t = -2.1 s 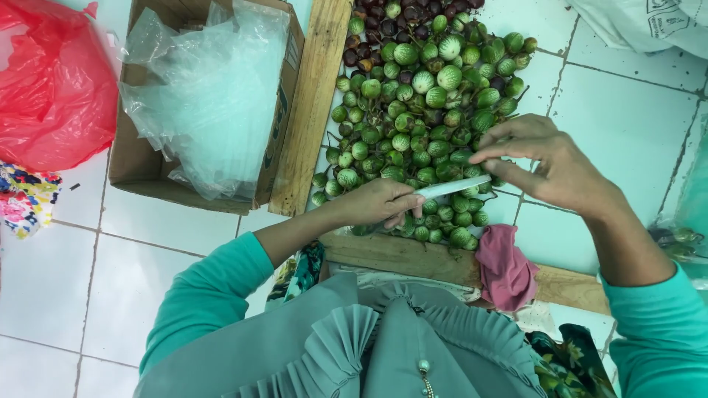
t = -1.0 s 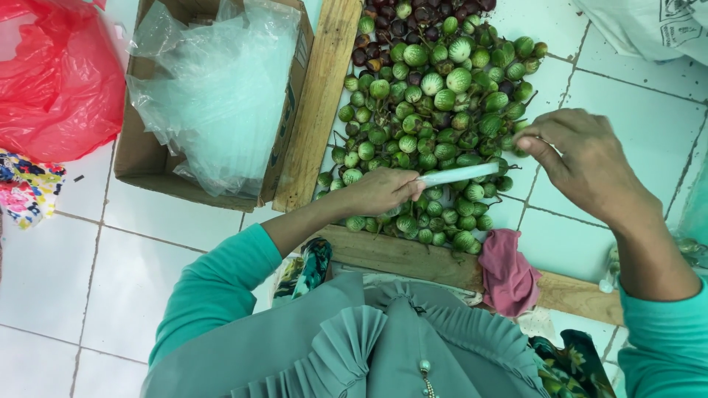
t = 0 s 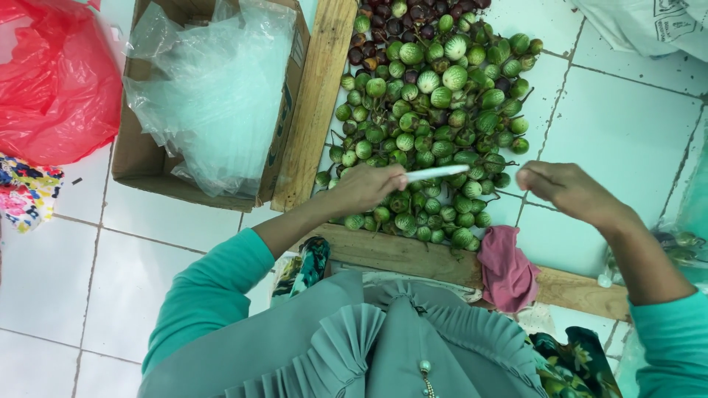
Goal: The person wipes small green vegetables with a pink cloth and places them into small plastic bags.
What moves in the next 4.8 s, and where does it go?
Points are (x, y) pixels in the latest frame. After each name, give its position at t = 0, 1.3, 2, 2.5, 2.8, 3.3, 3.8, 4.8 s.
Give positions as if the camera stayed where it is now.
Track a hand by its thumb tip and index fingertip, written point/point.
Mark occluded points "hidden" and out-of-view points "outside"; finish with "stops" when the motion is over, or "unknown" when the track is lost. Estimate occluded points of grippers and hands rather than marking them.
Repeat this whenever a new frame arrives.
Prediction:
clear plastic bag filled with green eggplants: (393, 184) (392, 209) (400, 191) (403, 157) (404, 157) (405, 153) (404, 146) (408, 154)
left hand: (404, 180)/(402, 188) (418, 188)/(414, 208) (413, 181)/(426, 160) (407, 131)/(414, 126) (411, 132)/(410, 129) (413, 139)/(410, 137) (408, 131)/(407, 130) (398, 144)/(408, 134)
right hand: (519, 170)/(519, 192) (432, 201)/(425, 181) (415, 164)/(417, 157) (411, 144)/(411, 132) (414, 133)/(409, 128) (415, 137)/(415, 133) (416, 139)/(426, 100) (404, 127)/(411, 129)

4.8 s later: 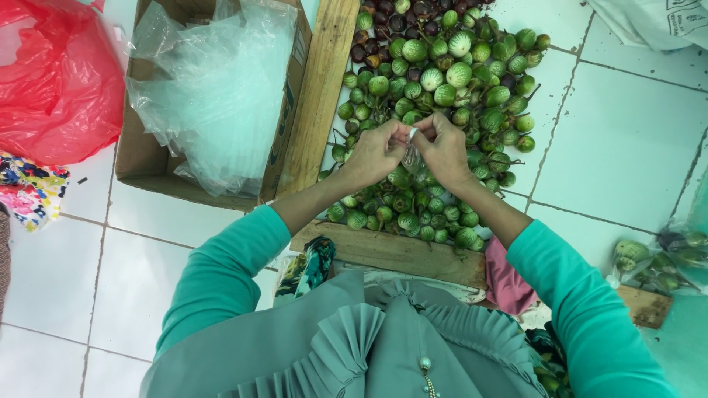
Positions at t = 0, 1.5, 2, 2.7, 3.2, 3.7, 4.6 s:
clear plastic bag filled with green eggplants: (412, 155) (635, 234) (628, 228) (648, 255) (643, 241) stops
pink cloth: (507, 277) (507, 277) (507, 277) (507, 277) (507, 277) (493, 253) (501, 258)
left hand: (402, 146)/(413, 135) (618, 244)/(652, 220) (620, 233)/(638, 215) (606, 249)/(646, 241) (605, 242)/(639, 231) (479, 263)/(482, 253) (370, 190)/(373, 194)
right hand: (408, 128)/(415, 130) (672, 242)/(675, 235) (606, 270)/(623, 258) (691, 275)/(689, 264) (659, 293)/(662, 282) (506, 262)/(496, 256) (469, 172)/(457, 145)

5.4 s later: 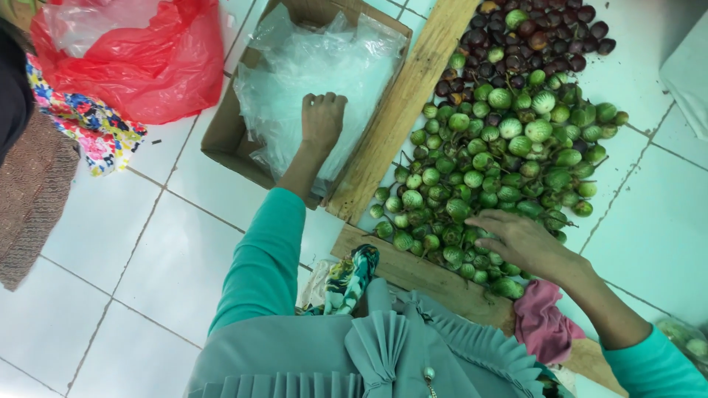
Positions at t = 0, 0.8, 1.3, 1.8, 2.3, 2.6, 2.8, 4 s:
pink cloth: (544, 323) (551, 318) (587, 318) (556, 248) (662, 229) (586, 219) (551, 224) (601, 244)
small round green eggplant: hidden hidden hidden hidden (526, 240) hidden hidden (522, 222)
left hand: (340, 107)/(340, 105) (456, 209)/(479, 203) (469, 224)/(480, 205) (522, 272)/(527, 254) (532, 242)/(539, 235) (530, 209)/(531, 201) (515, 214)/(521, 206) (524, 210)/(536, 199)
right hand: (474, 242)/(465, 222) (521, 332)/(521, 294) (589, 318)/(581, 299) (535, 263)/(529, 242) (690, 227)/(677, 222) (557, 234)/(578, 199) (520, 237)/(529, 210) (591, 237)/(579, 218)

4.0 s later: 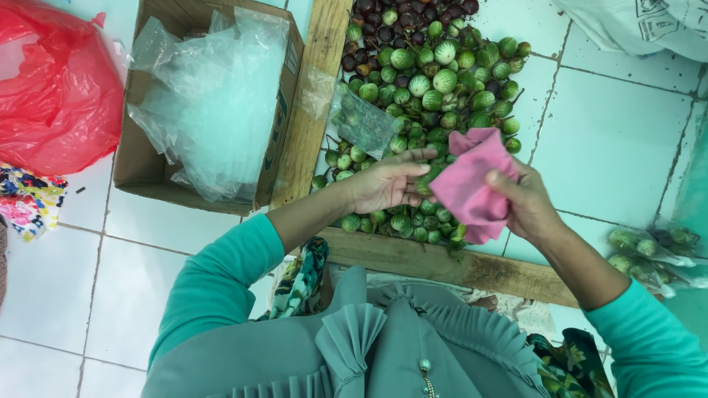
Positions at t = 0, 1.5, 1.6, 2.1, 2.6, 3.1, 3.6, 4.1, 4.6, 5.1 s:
pink cloth: (476, 182) (504, 263) (504, 263) (504, 263) (504, 263) (504, 263) (504, 263) (504, 263) (512, 257) (476, 209)
small clear plastic bag: (354, 115) (354, 115) (354, 115) (353, 126) (364, 150) (378, 131) (367, 115) (361, 146) stops
small round green eggplant: (429, 180) (402, 194) (405, 192) (407, 168) (413, 151) hidden hidden hidden hidden hidden
small round green striped eggplant: hidden hidden hidden hidden hidden hidden hidden (449, 185) (436, 189) (439, 205)
left hand: (424, 168)/(439, 154) (409, 196)/(413, 184) (399, 166)/(396, 165) (384, 163)/(374, 162) (399, 160)/(392, 162) (367, 122)/(366, 136) (355, 114)/(344, 123) (438, 194)/(433, 202) (441, 196)/(442, 180) (453, 222)/(455, 189)
right hand: (484, 177)/(477, 161) (425, 207)/(423, 203) (431, 199)/(433, 196) (433, 172)/(430, 175) (413, 157)/(417, 161) (396, 139)/(391, 130) (457, 186)/(463, 166) (456, 213)/(455, 208) (489, 272)/(500, 243) (473, 248)/(461, 209)

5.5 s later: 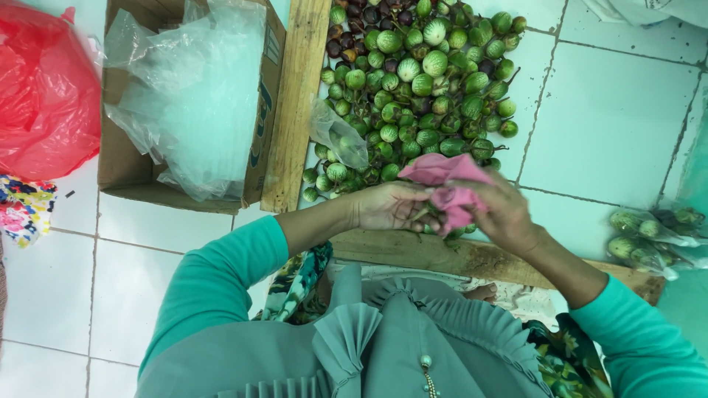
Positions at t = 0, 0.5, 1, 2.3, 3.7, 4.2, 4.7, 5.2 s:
pink cloth: (447, 188) (433, 198) (442, 187) (507, 248) (499, 256) stops
small clear plastic bag: (338, 136) (338, 136) (338, 136) (338, 136) (325, 133) (333, 115) (342, 114) (339, 111)
small round green striped eggplant: (427, 210) (419, 210) hidden (411, 199) (343, 141) (349, 129) hidden hidden
left hand: (432, 193)/(444, 203) (432, 193)/(440, 199) (441, 191)/(446, 191) (418, 182)/(416, 191) (342, 160)/(328, 181) (331, 129)/(327, 156) (332, 121)/(337, 146) (317, 111)/(322, 133)
right hand: (462, 201)/(455, 190) (445, 218)/(432, 202) (442, 215)/(437, 199) (502, 245)/(509, 226) (357, 137)/(352, 130) (351, 113)/(356, 107) (367, 115)/(359, 119) (361, 92)/(346, 79)

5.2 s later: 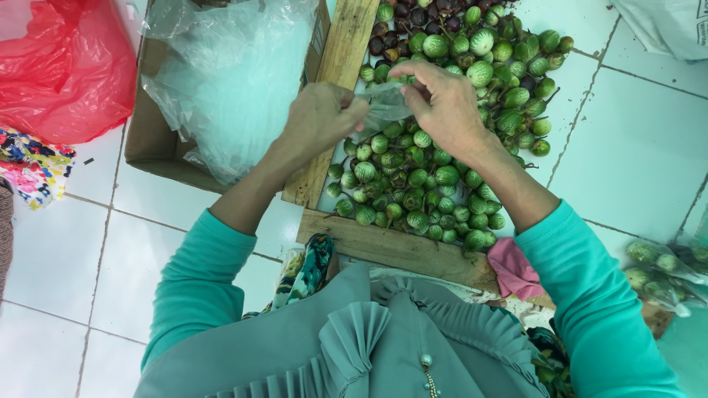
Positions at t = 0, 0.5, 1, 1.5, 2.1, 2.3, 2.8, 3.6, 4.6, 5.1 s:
pink cloth: (513, 268) (513, 268) (513, 268) (528, 264) (481, 225) (497, 225) (500, 217) (483, 213) (510, 235) (493, 259)
small clear plastic bag: (384, 106) (391, 129) (401, 133) stops
small round green eggplant: hidden hidden hidden (402, 197) hidden hidden hidden hidden (455, 217) (457, 230)
left hand: (360, 104)/(361, 126) (350, 155)/(344, 155) (342, 158)/(352, 147) (403, 199)/(399, 192) (480, 234)/(483, 226) (483, 226)/(491, 215) (473, 201)/(479, 208) (466, 193)/(469, 188) (455, 230)/(465, 186) (457, 240)/(471, 197)
right hand: (406, 90)/(394, 75) (424, 105)/(408, 89) (516, 219)/(507, 208) (528, 257)/(523, 249) (468, 238)/(471, 209) (497, 224)/(497, 224) (496, 227)/(494, 209) (475, 230)/(474, 209) (518, 228)/(512, 222) (483, 243)/(499, 249)

